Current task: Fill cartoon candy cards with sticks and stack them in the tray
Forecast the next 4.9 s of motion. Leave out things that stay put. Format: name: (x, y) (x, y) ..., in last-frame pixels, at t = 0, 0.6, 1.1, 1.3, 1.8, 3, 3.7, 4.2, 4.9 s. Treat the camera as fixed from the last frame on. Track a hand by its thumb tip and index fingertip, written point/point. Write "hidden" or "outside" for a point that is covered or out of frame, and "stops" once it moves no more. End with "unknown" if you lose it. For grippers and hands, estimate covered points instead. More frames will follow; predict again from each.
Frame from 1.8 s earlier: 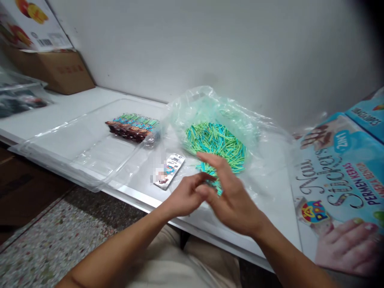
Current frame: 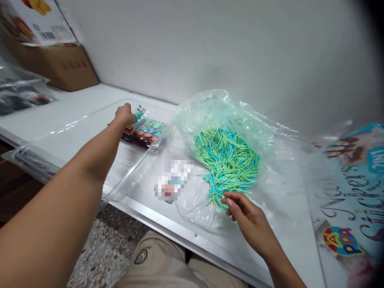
cartoon candy card: (174, 181) (174, 181) (174, 181) (175, 182) (185, 214) (193, 236) (208, 196) (249, 192) (229, 181)
bunch of green and blue sticks: hidden hidden hidden hidden hidden (232, 203) (247, 195) (238, 204) (233, 192)
left hand: (139, 118)/(130, 109) (141, 126)/(139, 121) (180, 160)/(182, 146) (172, 181)/(176, 173) (197, 199)/(196, 201) (202, 206)/(201, 208) (216, 176)/(211, 172) (250, 172)/(252, 174) (222, 173)/(224, 170)
right hand: (228, 200)/(223, 196) (209, 195)/(206, 192) (184, 172)/(189, 178) (189, 174)/(190, 178) (230, 204)/(226, 206) (235, 209)/(236, 208) (254, 202)/(248, 203) (238, 211)/(231, 208) (241, 191)/(229, 191)

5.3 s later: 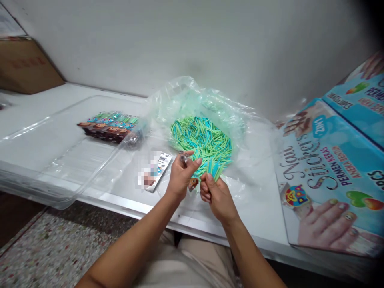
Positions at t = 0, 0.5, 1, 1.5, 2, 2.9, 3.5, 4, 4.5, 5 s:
cartoon candy card: (190, 174) (189, 189) (189, 196) (190, 193) (191, 191) (194, 184) (195, 185) (195, 184) (194, 185) (193, 197)
bunch of green and blue sticks: (212, 171) (209, 181) (214, 183) (211, 187) (211, 189) (210, 192) (209, 194) stops
left hand: (201, 158)/(195, 153) (202, 177)/(199, 181) (196, 178)/(196, 171) (208, 185)/(203, 182) (209, 184)/(207, 183) (209, 189)/(209, 185) (204, 190)/(208, 187) (209, 191)/(206, 191) (204, 188)/(203, 181) (207, 198)/(209, 200)
right hand: (208, 173)/(202, 179) (203, 186)/(197, 191) (209, 187)/(201, 190) (204, 193)/(200, 201) (206, 194)/(202, 202) (205, 198)/(198, 205) (203, 198)/(200, 208) (202, 200)/(202, 214) (200, 199)/(199, 205) (203, 199)/(198, 198)

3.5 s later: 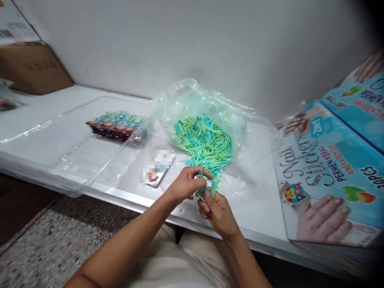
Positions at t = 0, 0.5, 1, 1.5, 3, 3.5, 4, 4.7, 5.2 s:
cartoon candy card: (197, 178) (198, 177) (196, 179) (195, 189) (204, 170) (193, 188) (194, 183) (191, 187) (194, 179)
bunch of green and blue sticks: (210, 187) (209, 188) (209, 188) (208, 187) (211, 191) (218, 181) (215, 181) (208, 185) (195, 178)
left hand: (206, 183)/(210, 181) (211, 184)/(208, 184) (206, 181)/(205, 176) (208, 190)/(210, 192) (224, 171)/(210, 158) (210, 179)/(207, 185) (208, 181)/(205, 188) (199, 191)/(206, 190) (204, 183)/(207, 180)
right hand: (205, 191)/(202, 201) (203, 193)/(203, 207) (202, 192)/(201, 198) (205, 193)/(200, 192) (208, 199)/(210, 205) (217, 189)/(218, 193) (216, 188)/(216, 191) (213, 191)/(210, 185) (196, 177)/(193, 153)

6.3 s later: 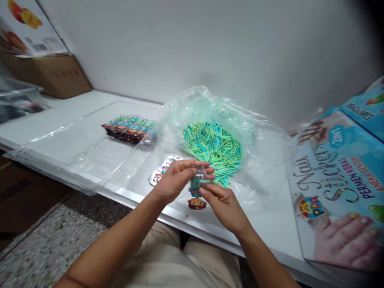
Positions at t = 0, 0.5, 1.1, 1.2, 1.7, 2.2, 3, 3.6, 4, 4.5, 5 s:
cartoon candy card: (197, 188) (200, 175) (178, 142) (129, 96) (130, 119) (134, 125) hidden hidden hidden hidden hidden
cartoon candy card: (163, 170) (163, 170) (163, 170) (163, 170) (163, 170) (163, 170) (166, 172) (173, 190) (185, 204) (183, 197) (176, 194)
bunch of green and blue sticks: (196, 184) (202, 171) (180, 138) (130, 93) (132, 117) hidden hidden hidden hidden hidden hidden
left hand: (202, 167)/(209, 161) (203, 177)/(199, 177) (176, 147)/(173, 146) (132, 100)/(127, 98) (132, 118)/(127, 112) (140, 125)/(137, 124) (159, 125)/(162, 126) (188, 181)/(187, 185) (195, 184)/(193, 189) (190, 177)/(189, 179) (183, 176)/(182, 178)
right hand: (200, 190)/(192, 187) (206, 178)/(205, 175) (204, 169)/(205, 157) (208, 168)/(207, 160) (206, 174)/(205, 172) (199, 177)/(197, 175) (180, 161)/(182, 164) (206, 175)/(202, 177) (223, 173)/(220, 172) (228, 174)/(226, 175) (229, 171)/(225, 171)

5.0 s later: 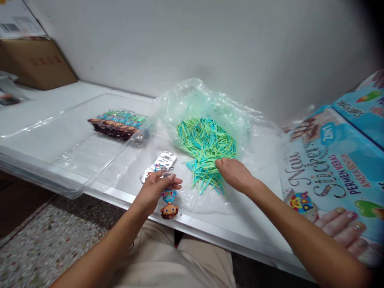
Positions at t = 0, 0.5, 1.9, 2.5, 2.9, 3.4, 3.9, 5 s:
cartoon candy card: (169, 194) (165, 193) (186, 193) (195, 180) (195, 180) (195, 180) hidden hidden
bunch of green and blue sticks: hidden (215, 169) (212, 162) (210, 170) (208, 177) (210, 181) (211, 185) (211, 189)
left hand: (176, 175)/(175, 177) (172, 173)/(171, 176) (215, 143)/(217, 135) (197, 159)/(203, 162) (204, 173)/(202, 174) (194, 170)/(198, 179) (206, 179)/(203, 181) (210, 184)/(205, 187)
right hand: (223, 168)/(220, 169) (216, 169)/(217, 171) (208, 164)/(206, 167) (207, 172)/(201, 178) (204, 181)/(201, 189) (207, 182)/(207, 195) (206, 186)/(205, 198) (205, 191)/(204, 202)

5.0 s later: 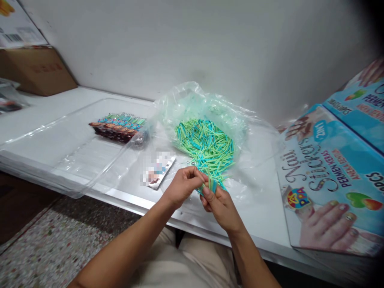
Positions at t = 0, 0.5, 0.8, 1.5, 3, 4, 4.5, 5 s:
cartoon candy card: hidden hidden hidden hidden hidden (185, 184) (189, 186) (193, 185)
bunch of green and blue sticks: (209, 186) (209, 187) (209, 187) (207, 190) (247, 178) (216, 184) (215, 182) (213, 179)
left hand: (208, 181)/(204, 184) (210, 185)/(208, 186) (206, 186)/(214, 182) (206, 182)/(209, 182) (218, 172)/(217, 176) (188, 172)/(181, 164) (194, 178)/(195, 176) (203, 190)/(203, 194)
right hand: (204, 188)/(203, 198) (203, 189)/(202, 199) (203, 190)/(204, 204) (201, 192)/(202, 205) (247, 183)/(243, 185) (213, 185)/(216, 194) unknown

